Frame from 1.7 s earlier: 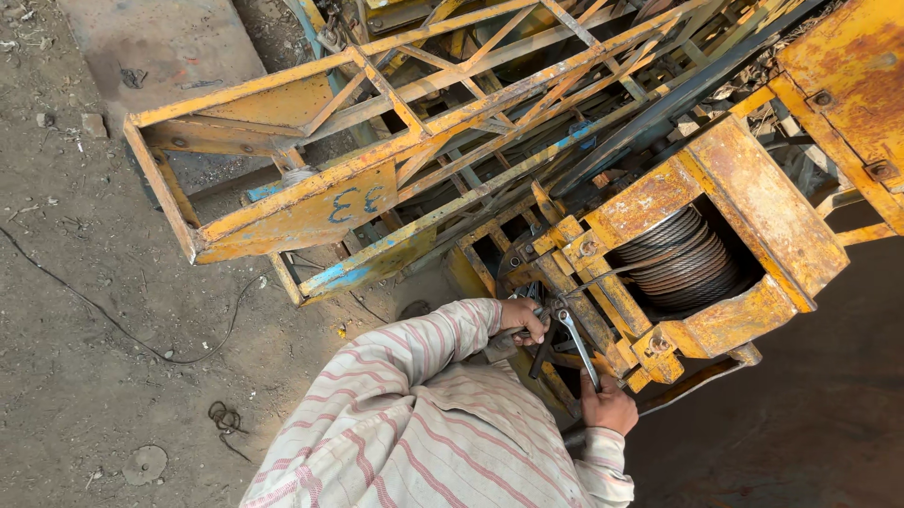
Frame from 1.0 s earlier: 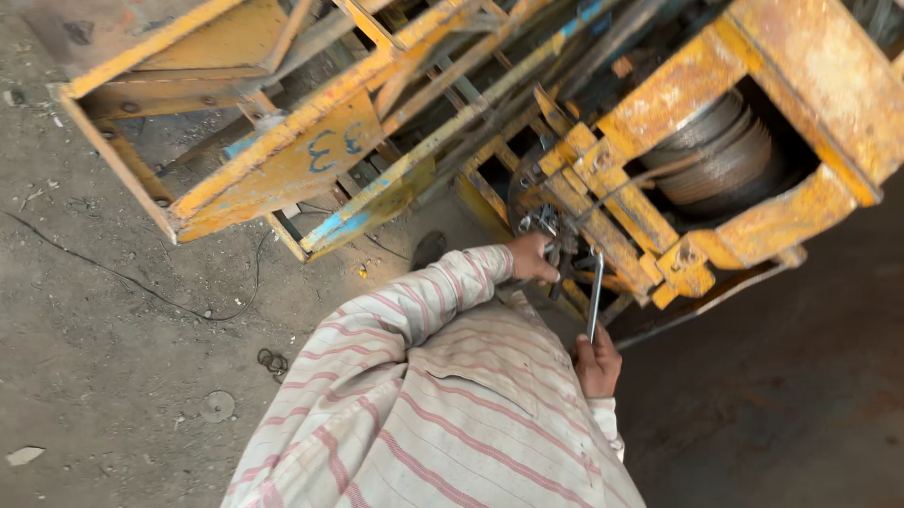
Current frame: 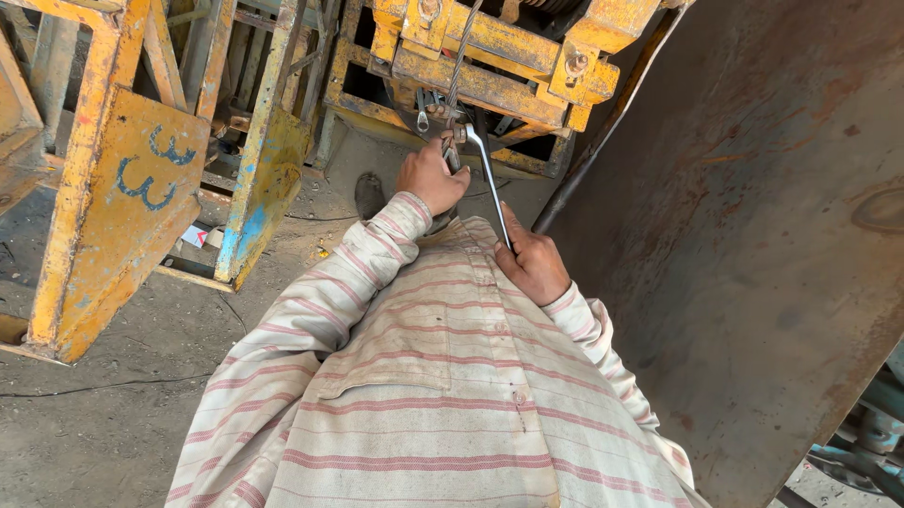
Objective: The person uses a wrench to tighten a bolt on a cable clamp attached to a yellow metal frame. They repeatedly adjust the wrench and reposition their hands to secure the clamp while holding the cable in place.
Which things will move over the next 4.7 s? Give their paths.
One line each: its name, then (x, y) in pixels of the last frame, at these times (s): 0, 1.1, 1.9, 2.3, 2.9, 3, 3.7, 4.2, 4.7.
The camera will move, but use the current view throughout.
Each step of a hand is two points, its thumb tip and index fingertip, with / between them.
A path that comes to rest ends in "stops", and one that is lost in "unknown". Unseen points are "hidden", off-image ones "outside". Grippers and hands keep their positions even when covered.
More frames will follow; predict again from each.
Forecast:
silver ring wrench: (492, 188) (519, 190) (498, 169) (495, 148) (497, 120) (500, 124) (507, 142) (491, 140) (466, 180)
steel cable end with clamps and hook: (451, 151) (447, 152) (437, 153) (441, 147) (444, 148) (443, 145) (447, 146) (436, 133) (422, 160)
left hand: (466, 171)/(445, 156) (467, 170)/(464, 157) (452, 176)/(446, 166) (456, 174)/(449, 165) (457, 171)/(451, 163) (456, 170)/(451, 163) (459, 151)/(455, 144) (448, 139)/(444, 132) (427, 176)/(421, 167)
right hand: (497, 248)/(500, 199) (555, 247)/(543, 218) (511, 201)/(511, 195) (519, 160)/(525, 166) (520, 114)/(533, 115) (522, 120)/(534, 125) (531, 156)/(530, 179) (513, 164)/(507, 193) (485, 200)/(482, 229)

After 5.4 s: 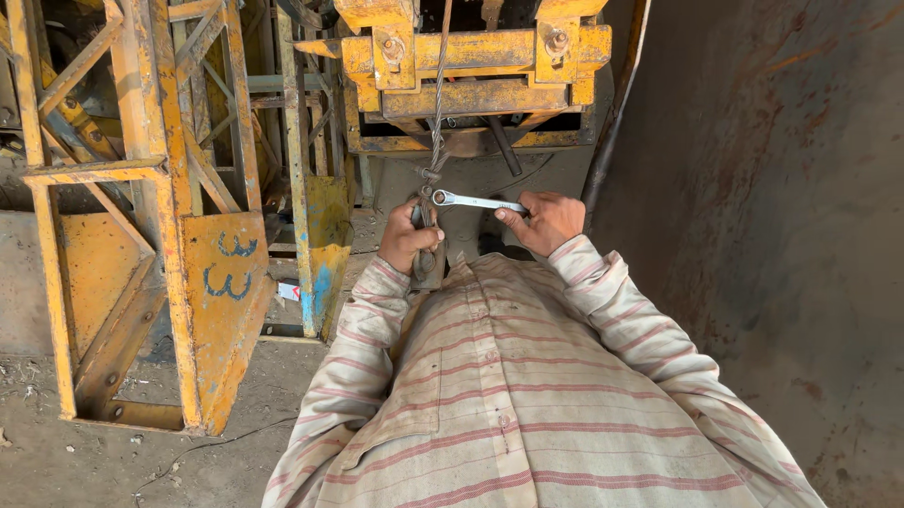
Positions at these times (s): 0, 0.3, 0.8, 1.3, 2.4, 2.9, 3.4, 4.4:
silver ring wrench: (483, 203) (501, 210) (498, 191) (510, 192) (501, 230) (484, 222) (613, 149) (500, 272)
steel cable end with clamps and hook: (427, 219) (442, 218) (442, 218) (453, 208) (447, 249) (428, 246) (413, 240) (434, 242)
left hand: (438, 233)/(433, 222) (454, 234)/(446, 224) (465, 231)/(457, 216) (472, 222)/(461, 207) (461, 258)/(450, 250) (444, 256)/(436, 245) (431, 252)/(426, 241) (453, 253)/(450, 224)
right hand: (496, 214)/(526, 216) (514, 222)/(540, 228) (514, 195)/(543, 192) (531, 201)/(561, 208) (517, 244)/(543, 251) (504, 234)/(527, 235) (579, 188)/(574, 201) (521, 322)/(513, 291)

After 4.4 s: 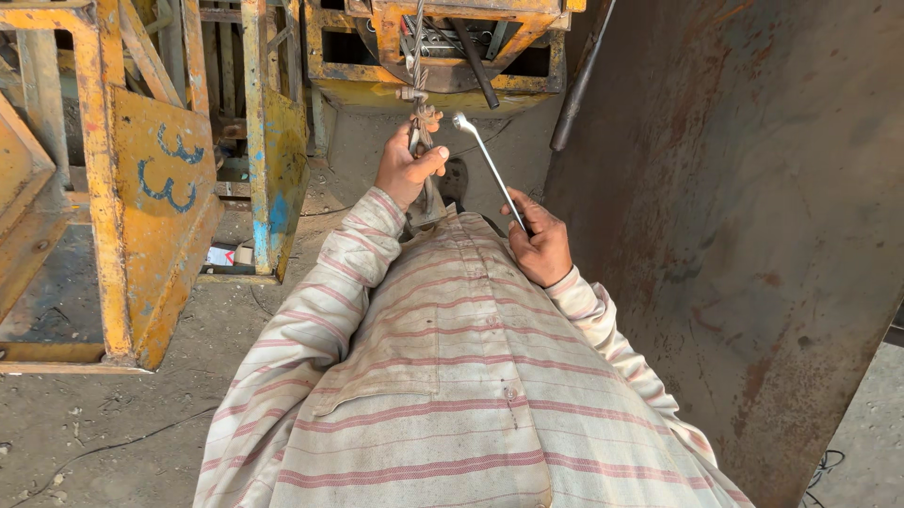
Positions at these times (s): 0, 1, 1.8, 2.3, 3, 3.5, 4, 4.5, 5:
silver ring wrench: (493, 171) (467, 160) (458, 169) (456, 85) (455, 67) (475, 120) (446, 143) (437, 144) (444, 135)
steel cable end with clamps and hook: (421, 141) (432, 134) (429, 128) (436, 127) (443, 138) (443, 135) (443, 124) (437, 119) (423, 144)
left hand: (442, 151)/(437, 124) (449, 142)/(424, 107) (447, 146)/(427, 124) (449, 146)/(425, 113) (454, 152)/(433, 125) (464, 147)/(446, 125) (463, 141)/(445, 126) (460, 141)/(431, 124) (444, 139)/(427, 116)
right hand: (513, 225)/(506, 190) (482, 234)/(476, 182) (478, 221)/(458, 214) outside/(463, 1) outside (521, 156)/(501, 153) (470, 225)/(462, 203) (439, 230)/(439, 215) (411, 111)/(407, 123)

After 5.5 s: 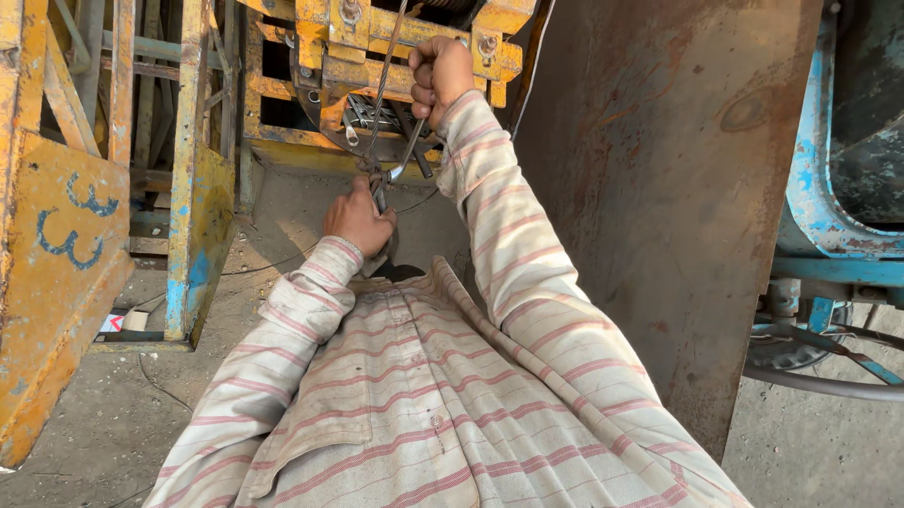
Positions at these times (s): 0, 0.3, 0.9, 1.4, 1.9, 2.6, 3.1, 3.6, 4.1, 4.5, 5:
silver ring wrench: (415, 135) (422, 143) (527, 174) (520, 163) (520, 168) (519, 172) (424, 188) (398, 153) (386, 190) (382, 198) (446, 256)
steel cable end with clamps and hook: (377, 193) (359, 203) (363, 229) (379, 244) (379, 240) (365, 253) (362, 236) (383, 211) (367, 238) (363, 240) (339, 220)
left hand: (389, 212)/(366, 191) (373, 218)/(354, 197) (384, 239)/(373, 224) (395, 252)/(387, 239) (404, 249)/(390, 234) (386, 263)/(376, 250) (384, 245)/(377, 227) (406, 223)/(399, 215) (389, 254)/(382, 245) (380, 252)/(367, 228) (359, 232)/(350, 200)
right hand: (419, 38)/(416, 56) (401, 104)/(400, 132) (531, 143)/(516, 155) (531, 138)/(519, 150) (522, 144)/(516, 152) (525, 149)/(511, 163) (419, 164)/(399, 170) (374, 141)/(371, 146) (363, 181)/(361, 185) (357, 189)/(353, 191) (480, 253)/(457, 259)

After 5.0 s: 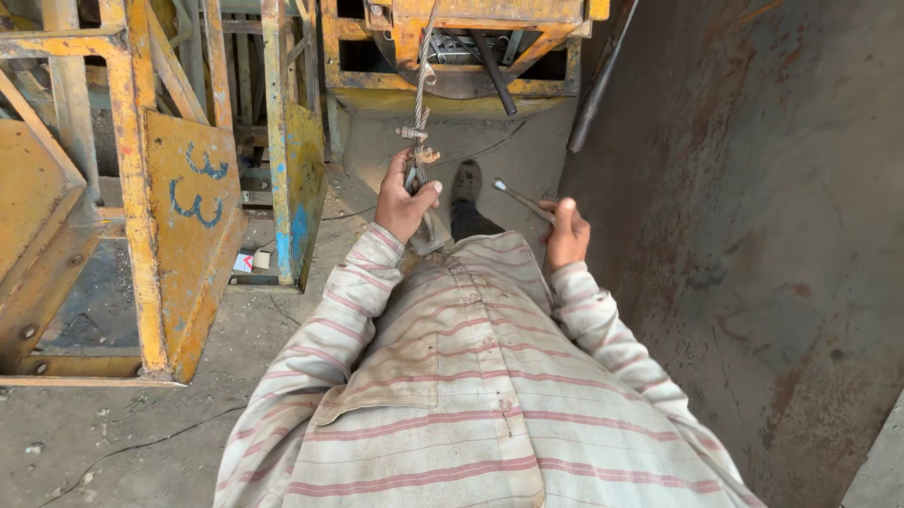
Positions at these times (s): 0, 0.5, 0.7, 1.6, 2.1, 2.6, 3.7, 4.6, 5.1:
silver ring wrench: (530, 205) (612, 220) (641, 225) (492, 137) (480, 122) (518, 145) (480, 149) (449, 187) (460, 171)
steel cable end with clamps and hook: (417, 172) (411, 164) (412, 162) (438, 173) (443, 170) (468, 168) (429, 170) (420, 157) (438, 165)
left hand: (437, 184)/(428, 151) (430, 173)/(423, 146) (430, 175)/(424, 147) (456, 179)/(448, 154) (462, 181)/(450, 166) (482, 181)/(476, 167) (443, 179)/(436, 173) (444, 147)/(433, 148) (449, 153)/(443, 134)
right hand: (568, 201)/(542, 207) (637, 282)/(632, 252) (593, 279)/(589, 242) (505, 131)/(512, 140) (496, 113)/(504, 104) (529, 146)/(543, 146) (491, 153)/(512, 150) (441, 226)/(449, 196) (429, 218)/(455, 195)

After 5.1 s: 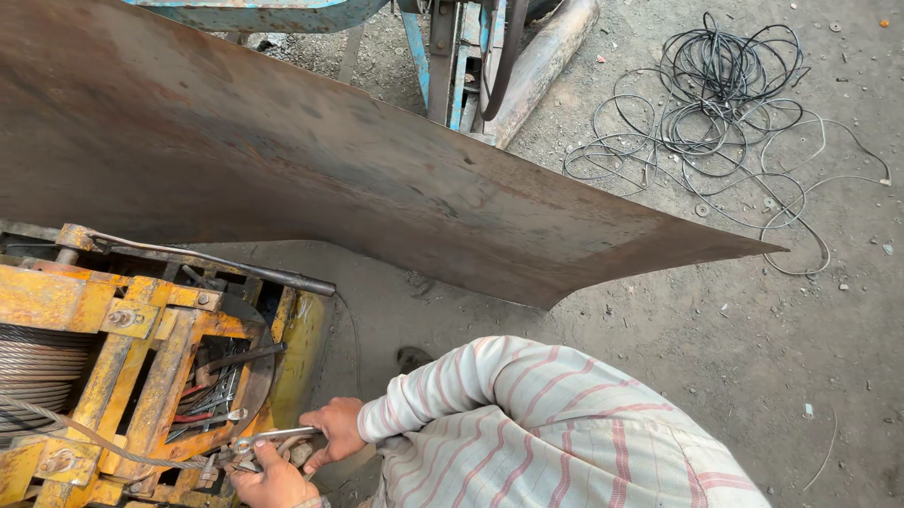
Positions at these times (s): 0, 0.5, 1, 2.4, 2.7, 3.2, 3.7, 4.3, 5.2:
silver ring wrench: (278, 435) (303, 410) (304, 395) (301, 395) (275, 430) (265, 440) (262, 442) (248, 449) (277, 416)
steel cable end with clamps and hook: (268, 454) (295, 442) (280, 441) (268, 470) (260, 477) (262, 472) (258, 473) (262, 462) outside
left hand: (261, 441)/(248, 441) (252, 449)/(258, 423) (222, 457)/(251, 421) (250, 457)/(265, 453) (248, 465)/(256, 457) (249, 464)/(258, 458) (242, 468)/(253, 461) (247, 454)/(260, 448) outside
right hand: (310, 477)/(307, 437) (324, 429)/(316, 430) (336, 425)/(329, 424) (338, 399)/(318, 399) (319, 423)/(287, 423) (314, 433)/(281, 436) (316, 431)/(269, 437) (309, 440)/(263, 452) (335, 412)/(293, 411)

